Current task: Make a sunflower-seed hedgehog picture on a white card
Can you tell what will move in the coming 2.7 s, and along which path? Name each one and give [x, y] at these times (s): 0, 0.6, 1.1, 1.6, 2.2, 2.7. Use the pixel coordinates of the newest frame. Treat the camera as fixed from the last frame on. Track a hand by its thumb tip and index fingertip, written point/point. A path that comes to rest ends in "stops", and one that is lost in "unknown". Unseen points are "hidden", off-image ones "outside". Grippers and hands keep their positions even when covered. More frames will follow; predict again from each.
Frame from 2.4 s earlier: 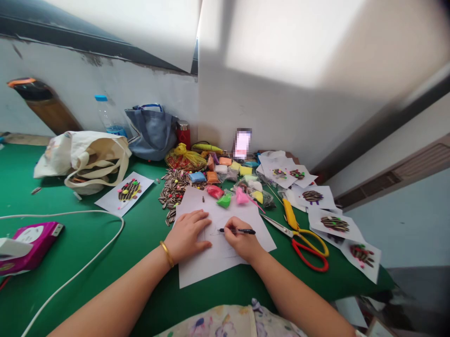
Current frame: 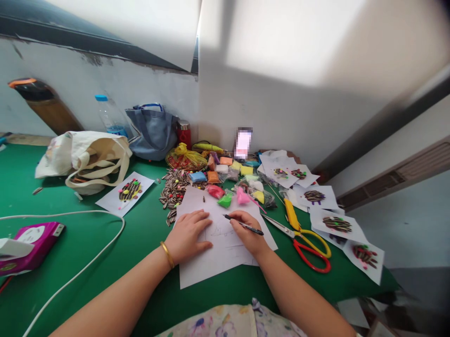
right hand: [233, 221]/[230, 216] [229, 225]/[223, 226] [228, 226]/[224, 228] [229, 225]/[224, 226] [231, 223]/[226, 224] [233, 222]/[229, 222]

